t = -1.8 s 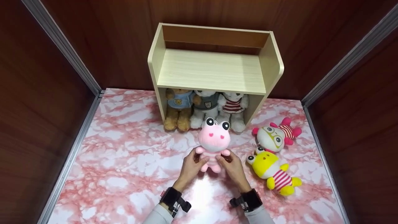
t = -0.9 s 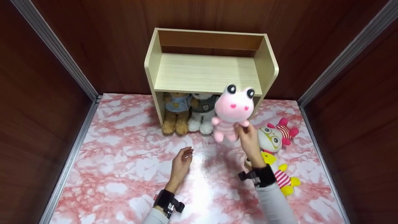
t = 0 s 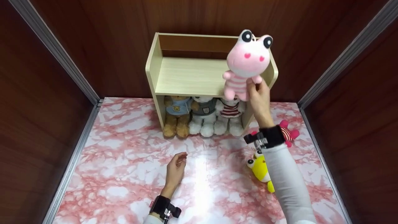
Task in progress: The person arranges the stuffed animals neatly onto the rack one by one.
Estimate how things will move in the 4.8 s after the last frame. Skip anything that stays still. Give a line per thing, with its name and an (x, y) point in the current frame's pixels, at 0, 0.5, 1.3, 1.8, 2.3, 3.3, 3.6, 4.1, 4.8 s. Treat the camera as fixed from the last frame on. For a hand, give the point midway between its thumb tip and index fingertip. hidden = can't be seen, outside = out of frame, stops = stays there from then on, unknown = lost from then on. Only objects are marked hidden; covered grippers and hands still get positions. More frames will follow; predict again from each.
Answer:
pink frog plush toy: (246, 65) (245, 53) (246, 49) stops
right hand: (251, 74) (250, 60) (252, 55) (253, 53) (252, 54) (258, 77) (263, 92) (270, 114) (261, 140)

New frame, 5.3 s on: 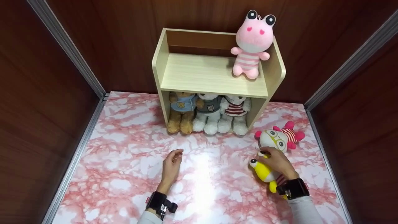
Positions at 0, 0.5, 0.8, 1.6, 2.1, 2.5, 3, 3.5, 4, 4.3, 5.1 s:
yellow frog plush toy: (270, 173) (269, 173) (269, 173) (254, 166) (239, 159) (228, 158) (221, 159) (218, 156) (212, 146) (213, 141) (222, 116)
left hand: (185, 151) (186, 151) (186, 151) (192, 150) (205, 150) (219, 153) (220, 153) (214, 150) (206, 141) (207, 136) (192, 140)
right hand: (261, 151) (258, 152) (259, 152) (253, 140) (244, 133) (237, 131) (232, 131) (235, 130) (225, 145) (220, 144) (230, 120)

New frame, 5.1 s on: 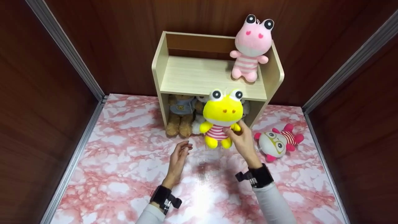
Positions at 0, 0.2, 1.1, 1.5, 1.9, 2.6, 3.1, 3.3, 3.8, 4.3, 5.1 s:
yellow frog plush toy: (221, 118) (224, 108) (219, 55) (217, 50) stops
left hand: (191, 142) (188, 144) (185, 148) (186, 148) (188, 149) (192, 149) (192, 147) (190, 147) (188, 146) (189, 148) (190, 150)
right hand: (229, 122) (232, 112) (228, 63) (228, 56) (230, 56) (237, 59) (262, 77) (271, 90) (281, 124) (270, 138) (284, 139)

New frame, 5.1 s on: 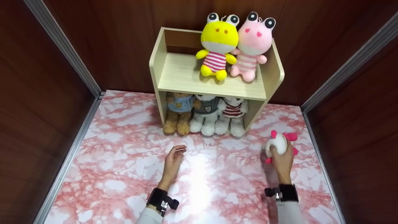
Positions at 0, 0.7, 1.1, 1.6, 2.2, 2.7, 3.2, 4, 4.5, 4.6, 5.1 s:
white and pink panda plush with glasses: (279, 145) (253, 147) (238, 147) (228, 149) (216, 140) (205, 134) (201, 137) (185, 66) (182, 45) stops
left hand: (187, 148) (190, 147) (205, 146) (214, 147) (206, 144) (199, 141) (202, 144) (182, 79) (176, 58) stops
right hand: (282, 139) (266, 140) (256, 138) (247, 140) (240, 140) (216, 145) (212, 144) (227, 144) (229, 146) (230, 147) (228, 151)

